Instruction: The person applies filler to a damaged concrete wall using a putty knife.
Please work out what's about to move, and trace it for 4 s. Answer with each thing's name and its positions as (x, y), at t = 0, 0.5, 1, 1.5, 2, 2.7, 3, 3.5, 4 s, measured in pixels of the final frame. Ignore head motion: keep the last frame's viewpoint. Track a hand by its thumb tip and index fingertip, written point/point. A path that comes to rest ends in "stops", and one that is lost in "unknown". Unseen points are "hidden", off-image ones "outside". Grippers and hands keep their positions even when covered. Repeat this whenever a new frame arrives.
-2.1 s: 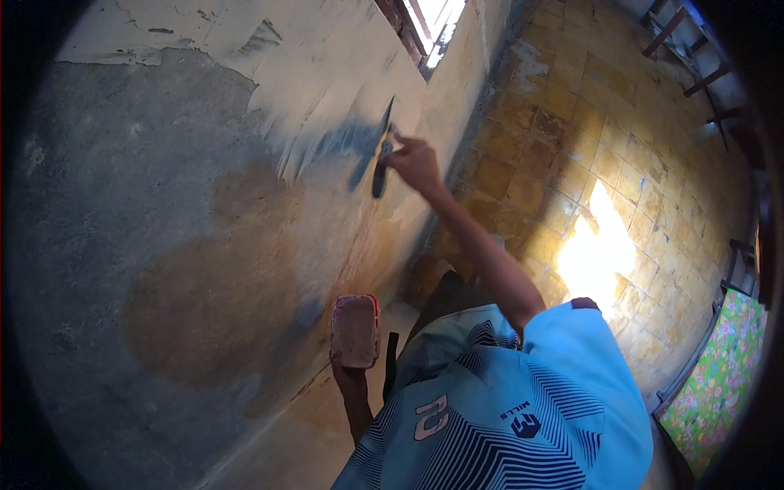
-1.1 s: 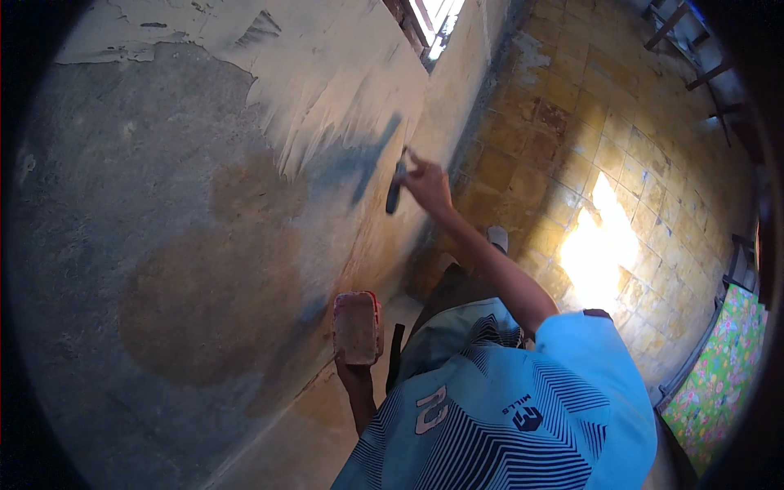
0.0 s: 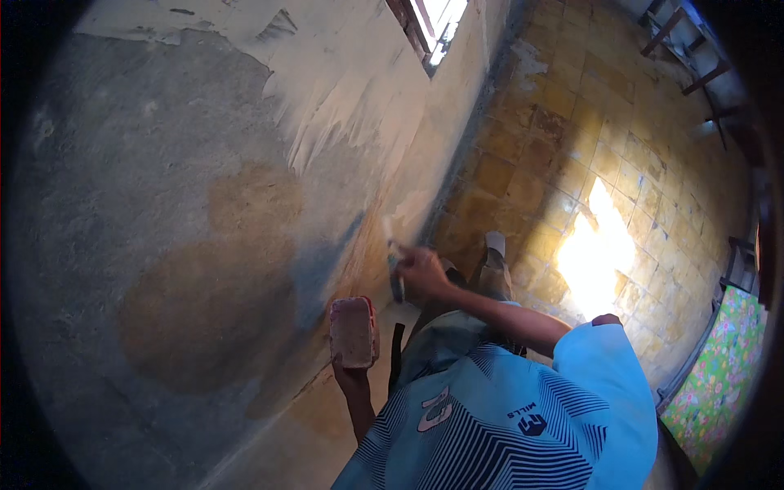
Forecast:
putty knife with green handle: (393, 257) (380, 238) (403, 178) (469, 226) (482, 229) (491, 197) (469, 163) (386, 186) (391, 171)
red plastic tub of filler: (353, 332) (361, 333) (355, 338) (375, 290) (449, 216) (423, 243) (397, 292) (377, 313) (367, 314)
left hand: (339, 354)/(336, 337) (344, 357)/(342, 340) (337, 364)/(335, 346) (351, 318)/(345, 298) (442, 229)/(403, 207) (400, 256)/(386, 251) (375, 314)/(377, 304) (356, 330)/(357, 319) (342, 329)/(347, 317)
right hand: (398, 261)/(397, 240) (381, 250)/(385, 227) (396, 193)/(405, 177) (478, 232)/(466, 230) (509, 219)/(494, 219) (496, 180)/(496, 188) (479, 173)/(467, 164) (383, 200)/(390, 192) (387, 181)/(397, 171)

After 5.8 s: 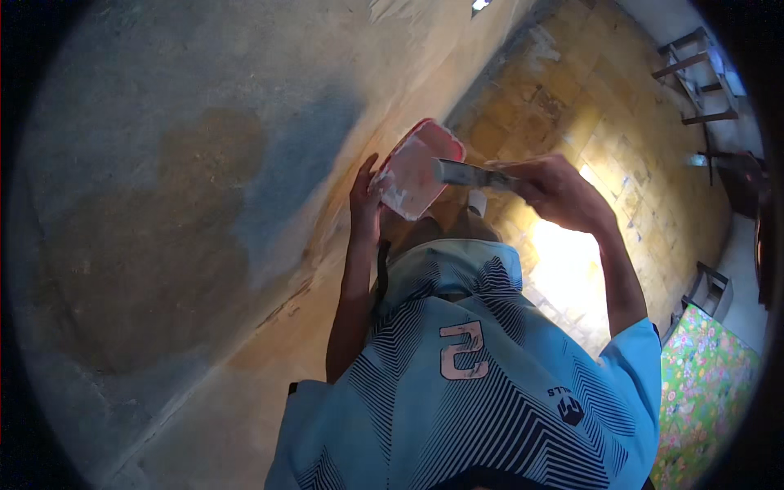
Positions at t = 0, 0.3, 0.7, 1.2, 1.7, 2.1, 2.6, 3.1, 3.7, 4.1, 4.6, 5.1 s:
putty knife with green handle: (480, 178) (465, 169) (514, 139) (501, 135) (508, 144) (425, 125) (398, 124) (411, 113) (410, 114) (408, 140) (398, 160) (408, 204)
red plastic tub of filler: (416, 169) (443, 144) (473, 124) (484, 125) (393, 206) (348, 242) (337, 253) (332, 254) (327, 253) (324, 253) (321, 255) (338, 239)
left hand: (386, 181)/(373, 158) (423, 164)/(399, 136) (461, 148)/(422, 120) (478, 147)/(435, 120) (372, 229)/(372, 212) (323, 267)/(330, 249) (310, 271)/(319, 255) (306, 272)/(316, 256) (302, 272)/(307, 255) (299, 274)/(303, 257) (296, 275)/(304, 258) (310, 261)/(313, 242)
right hand: (524, 182)/(503, 164) (495, 177)/(483, 166) (542, 156)/(529, 148) (525, 142)/(511, 136) (524, 150)/(508, 142) (423, 149)/(425, 136) (381, 146)/(388, 140) (399, 134)/(412, 121) (396, 141)/(408, 130) (393, 161)/(407, 153) (387, 178)/(398, 164) (406, 224)/(400, 212)

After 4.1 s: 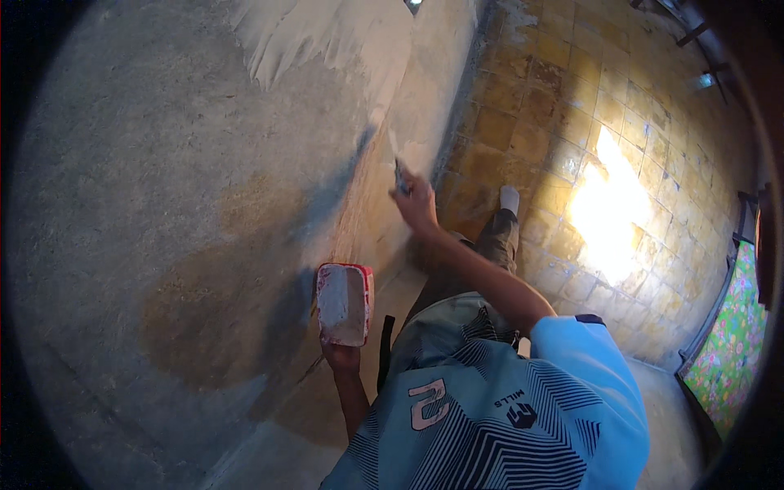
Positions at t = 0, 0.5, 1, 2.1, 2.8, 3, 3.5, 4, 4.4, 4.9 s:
putty knife with green handle: (398, 165) (394, 189) (413, 236) (401, 153) (385, 142) (370, 193) (377, 173) (375, 164) (392, 136) (391, 138)
red plastic tub of filler: (344, 304) (342, 306) (352, 289) (366, 292) (355, 305) (353, 308) (353, 311) (348, 311) (345, 311) (341, 312)
left hand: (322, 331)/(325, 311) (319, 332)/(326, 312) (328, 318)/(328, 297) (341, 318)/(345, 297) (335, 333)/(336, 314) (335, 334)/(338, 315) (335, 336)/(338, 317) (331, 337)/(332, 317) stops
right hand: (388, 193)/(401, 180) (387, 212)/(395, 194) (415, 259)/(407, 247) (395, 165)/(406, 140) (379, 158)/(395, 132) (370, 205)/(378, 177) (379, 183)/(388, 158) (377, 175)/(385, 152) (384, 157)/(398, 133) (384, 159)/(400, 133)

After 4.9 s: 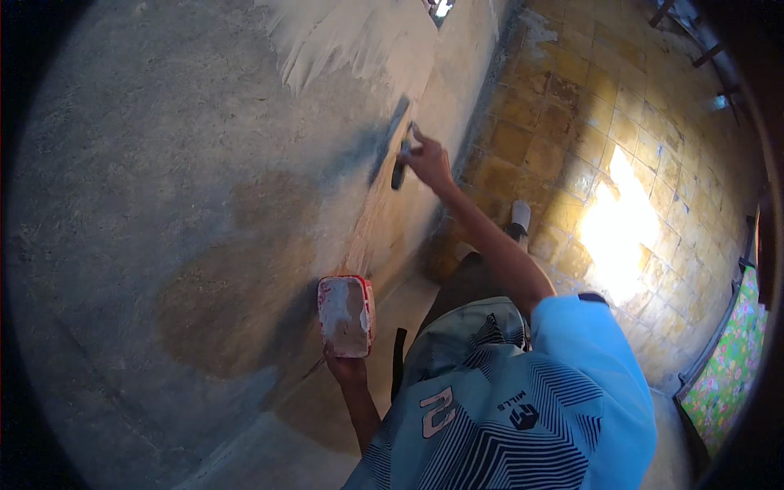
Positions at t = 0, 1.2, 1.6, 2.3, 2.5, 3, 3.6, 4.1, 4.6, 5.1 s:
putty knife with green handle: (405, 147) (423, 123) (410, 201) (423, 152) (408, 138) (406, 162) (403, 143) (419, 151) (409, 271) (450, 285)
red plastic tub of filler: (345, 316) (347, 318) (346, 317) (344, 319) (348, 319) (346, 317) (346, 317) (345, 317) (345, 309) (390, 248)
left hand: (328, 342)/(333, 322) (328, 346)/(330, 325) (328, 345)/(331, 324) (325, 348)/(330, 325) (328, 347)/(332, 325) (327, 346)/(331, 321) (327, 346)/(331, 322) (325, 345)/(331, 322) (326, 339)/(332, 317) (354, 274)/(349, 248)
right hand: (397, 168)/(415, 143) (412, 143)/(428, 118) (402, 214)/(417, 180) (418, 163)/(432, 140) (404, 150)/(413, 127) (401, 174)/(418, 141) (398, 159)/(411, 142) (411, 162)/(428, 137) (415, 279)/(411, 273) (492, 311)/(452, 289)

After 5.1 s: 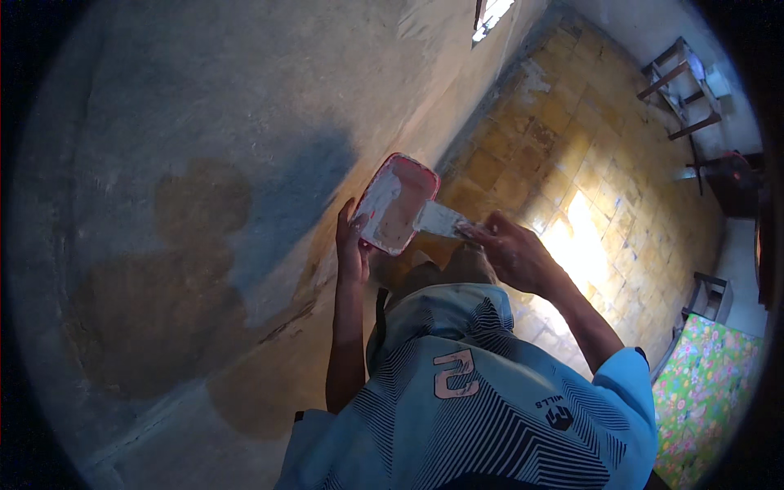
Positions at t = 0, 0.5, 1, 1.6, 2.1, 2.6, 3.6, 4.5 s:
putty knife with green handle: (458, 228) (480, 180) (476, 179) (495, 172) (404, 153) (415, 147) (371, 211) (401, 137)
red plastic tub of filler: (396, 203) (433, 182) (441, 192) (381, 247) (356, 272) (341, 279) (315, 305) (308, 302)
left hand: (360, 217)/(354, 198) (426, 191)/(388, 172) (453, 178)/(405, 168) (360, 260)/(362, 253) (330, 284)/(339, 276) (315, 290)/(322, 278) (295, 318)/(297, 302) (284, 318)/(289, 302)
right hand: (489, 257)/(461, 230) (515, 191)/(497, 185) (475, 172)/(481, 172) (512, 171)/(490, 170) (398, 160)/(399, 156) (408, 155)/(420, 142) (368, 222)/(380, 197) (393, 143)/(410, 132)

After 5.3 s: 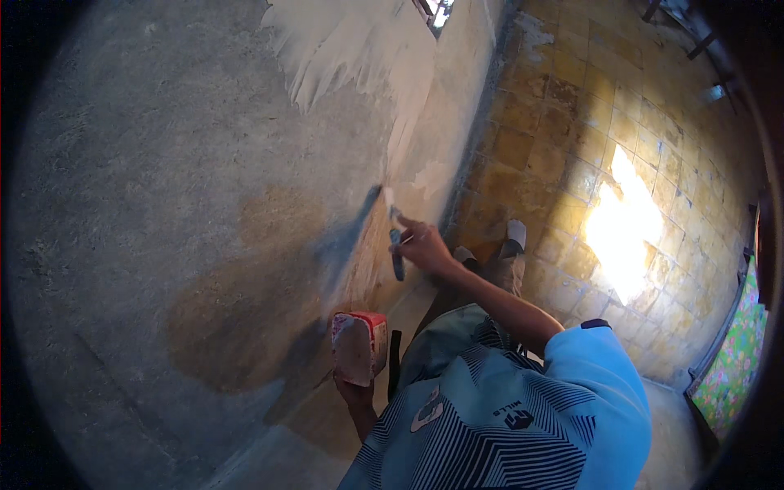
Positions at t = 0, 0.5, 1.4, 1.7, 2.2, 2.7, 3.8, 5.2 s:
putty knife with green handle: (394, 233) (398, 222) (448, 245) (467, 245) (555, 180) (505, 201) (394, 207) (489, 228)
red plastic tub of filler: (359, 348) (362, 350) (378, 329) (431, 234) (468, 190) (473, 203) (392, 282) (422, 232)
left hand: (355, 366)/(341, 351) (345, 369)/(345, 353) (359, 304)/(354, 287) (402, 258)/(394, 240) (457, 208)/(422, 198) (485, 195)/(427, 193) (369, 300)/(371, 290) (390, 251)/(385, 240)
right hand: (394, 241)/(400, 210) (401, 235)/(401, 205) (457, 251)/(447, 240) (501, 261)/(478, 244) (586, 192)/(567, 183) (510, 218)/(503, 198) (394, 213)/(399, 194) (512, 226)/(493, 224)

